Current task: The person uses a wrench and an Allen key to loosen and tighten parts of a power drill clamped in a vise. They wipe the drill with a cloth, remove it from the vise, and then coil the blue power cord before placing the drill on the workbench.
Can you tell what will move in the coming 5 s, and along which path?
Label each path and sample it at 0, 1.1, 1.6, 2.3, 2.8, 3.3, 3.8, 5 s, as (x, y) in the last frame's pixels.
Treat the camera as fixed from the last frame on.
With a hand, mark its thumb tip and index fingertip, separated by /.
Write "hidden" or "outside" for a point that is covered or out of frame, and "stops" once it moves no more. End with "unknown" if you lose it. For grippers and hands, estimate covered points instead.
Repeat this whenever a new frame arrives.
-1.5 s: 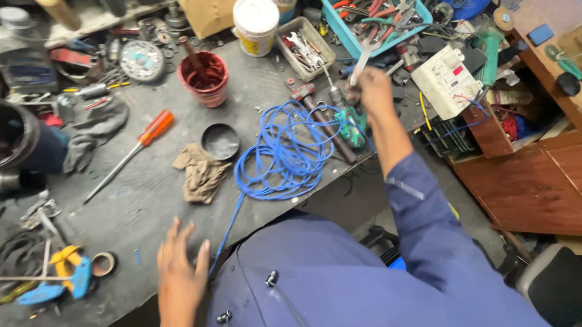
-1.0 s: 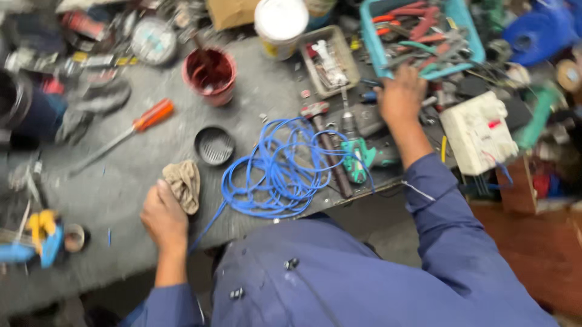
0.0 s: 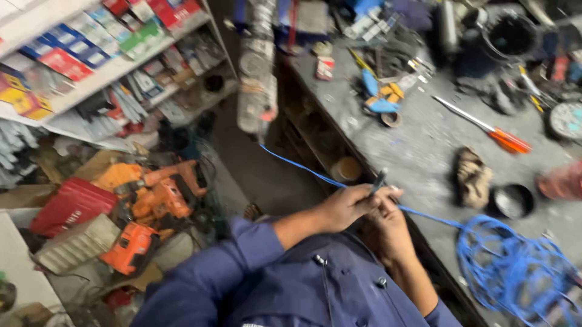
small blue-handled brush: (379, 181) (235, 89) (214, 89) (193, 79) (228, 74) (231, 82) (236, 89) (247, 58)
left hand: (381, 203)/(397, 192) (227, 88)/(224, 85) (198, 83)/(194, 82) (179, 76)/(176, 72) (227, 71)/(218, 68) (217, 68)/(211, 68) (207, 99)/(218, 85) (224, 52)/(228, 49)
right hand: (369, 206)/(365, 197) (237, 145)/(246, 128) stops

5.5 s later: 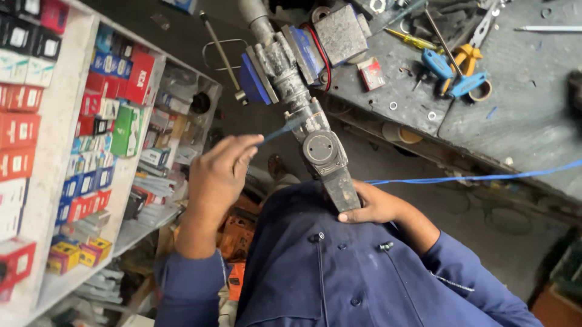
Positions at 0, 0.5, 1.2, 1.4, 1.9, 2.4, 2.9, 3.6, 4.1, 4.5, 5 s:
red and grey hammer drill: (316, 138) (318, 138) (315, 138) (317, 138) (325, 136) (326, 135) (324, 129) (328, 129) stops
small blue-handled brush: (277, 134) (294, 128) (300, 121) (275, 132) hidden hidden hidden (281, 159) (269, 149) (259, 140) (242, 129)
steel vise handle: (222, 55) (222, 55) (222, 55) (222, 55) (222, 55) (231, 73) (230, 77) (224, 54) stops
left hand: (250, 153)/(254, 139) (265, 147)/(276, 135) (270, 133)/(281, 123) (241, 139)/(249, 131) (215, 48)/(219, 31) (221, 43)/(224, 36) (216, 49)/(223, 35) (282, 161)/(280, 150) (273, 144)/(275, 140) (273, 138)/(269, 133) (260, 127)/(258, 123)
right hand: (341, 221)/(328, 191) (338, 214)/(333, 185) (339, 209)/(333, 179) (341, 208)/(336, 179) (322, 189)/(327, 176) (328, 186)/(331, 172) (324, 185)/(328, 173) (329, 183)/(334, 171) (326, 181)/(332, 170) (329, 182)/(333, 175) (329, 184)/(333, 168)

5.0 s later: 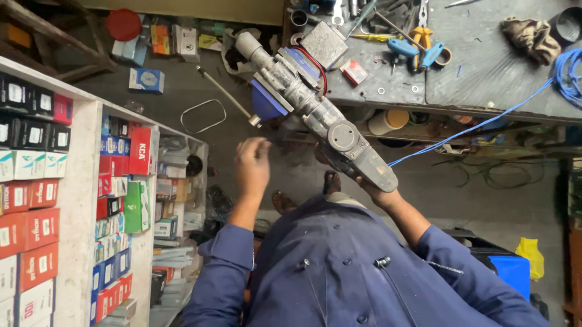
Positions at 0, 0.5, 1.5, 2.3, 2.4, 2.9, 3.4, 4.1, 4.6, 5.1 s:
red and grey hammer drill: (335, 128) (331, 131) (338, 127) (308, 154) (308, 153) (308, 153) (303, 154) (305, 156) stops
small blue-handled brush: (260, 150) (299, 139) (377, 117) (351, 144) (343, 136) (335, 121) (343, 126) (372, 144) (368, 145) (344, 150)
left hand: (276, 143)/(272, 140) (298, 153)/(298, 148) (374, 161)/(368, 160) (356, 193)/(348, 196) (356, 194)/(348, 197) (355, 193)/(348, 193) (349, 198)/(344, 198) (351, 197)/(346, 199) (355, 199)/(326, 195) (356, 192)/(311, 183)
right hand: (351, 174)/(349, 158) (350, 179)/(346, 166) (386, 137)/(371, 135) (365, 153)/(352, 146) (354, 143)/(341, 137) (353, 134)/(342, 127) (353, 133)/(342, 126) (384, 147)/(382, 138) (379, 149)/(378, 152) (361, 162)/(355, 154)

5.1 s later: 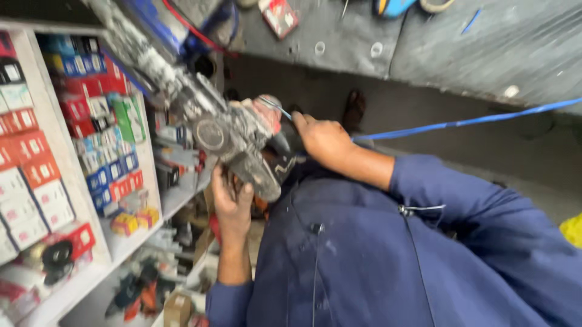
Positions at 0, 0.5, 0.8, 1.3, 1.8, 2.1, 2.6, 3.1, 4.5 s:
red and grey hammer drill: (213, 127) (221, 121) (233, 112) (273, 90) (289, 81) (286, 86) (282, 79) (268, 74) (515, 197)
small blue-handled brush: (284, 112) (280, 108) (310, 124) (379, 70) outside stops
steel vise handle: (93, 36) (93, 36) (93, 36) (93, 36) (99, 49) (116, 59) (186, 110) (193, 108) hidden
left hand: (249, 183)/(220, 155) (212, 157)/(216, 123) (237, 104)/(251, 80) (263, 107)/(264, 100) (135, 49)/(90, 26) outside/(111, 16) (206, 116)/(224, 115) (195, 108)/(209, 74) (524, 217)/(570, 185)
right hand: (302, 130)/(300, 117) (303, 127)/(291, 107) (326, 133)/(316, 117) (361, 104)/(368, 71) (279, 173)/(293, 144) (266, 164)/(268, 150) (270, 156)/(271, 147) (270, 156)/(269, 150) (537, 320)/(563, 287)

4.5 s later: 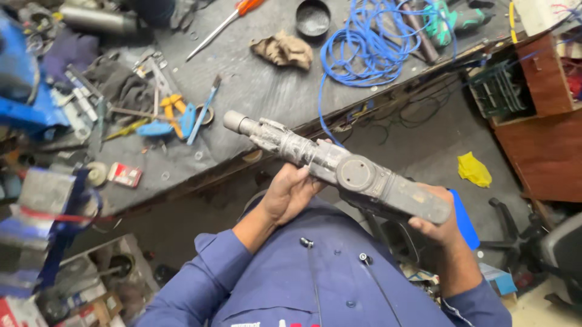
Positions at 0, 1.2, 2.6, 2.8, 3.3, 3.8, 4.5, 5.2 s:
beige cloth rag: (282, 50) (289, 29) (253, 49) (370, 47) (276, 62) (371, 77) (222, 62) (195, 53)
red and grey hammer drill: (346, 171) (346, 59) (346, 65) (377, 46) (366, 57) (352, 50) (346, 92) (283, 104)
left hand: (307, 169)/(324, 143) (315, 37)/(302, 38) (287, 54)/(270, 47) (344, 55)/(355, 28) (260, 72)/(258, 40) (386, 133)/(404, 120) (223, 55)/(211, 53) (225, 77)/(215, 56)
right hand: (408, 221)/(403, 192) (406, 43)/(395, 39) (424, 53)/(422, 46) (442, 40)/(424, 32) (437, 21)/(419, 36) (432, 39)/(419, 48) (386, 92)/(394, 84) (326, 102)/(322, 90)

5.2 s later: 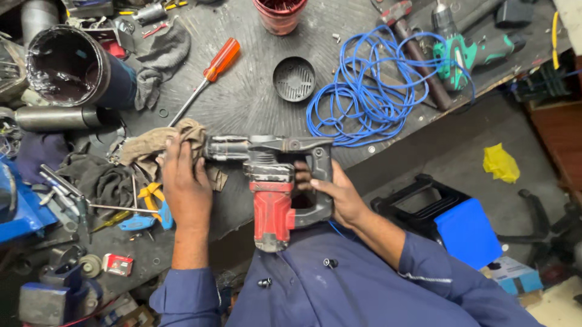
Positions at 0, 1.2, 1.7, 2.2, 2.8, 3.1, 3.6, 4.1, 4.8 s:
beige cloth rag: (164, 145) (172, 123) (171, 136) stops
red and grey hammer drill: (271, 168) (252, 159) (258, 161) stops
coiled blue power cord: (368, 89) (368, 89) (368, 89) (368, 89) (369, 94) (369, 94) (425, 105) (380, 134) (390, 218)
short blue lead with red wire ends: outside outside outside outside (504, 131) (490, 138) (525, 125) (448, 127) (457, 184)
left hand: (201, 161)/(187, 143) (198, 146)/(192, 140) (330, 134)/(318, 126) (381, 74)/(316, 84) (358, 98)/(320, 96) (362, 93)/(328, 83) (409, 136)/(396, 94) (359, 120)/(350, 117) (385, 246)/(376, 198)
right hand: (313, 180)/(310, 157) (581, 87)/outside outside outside (489, 140)/(476, 132) (477, 146)/(465, 140) (498, 133)/(492, 126) (420, 129)/(418, 100) (452, 227)/(458, 150)

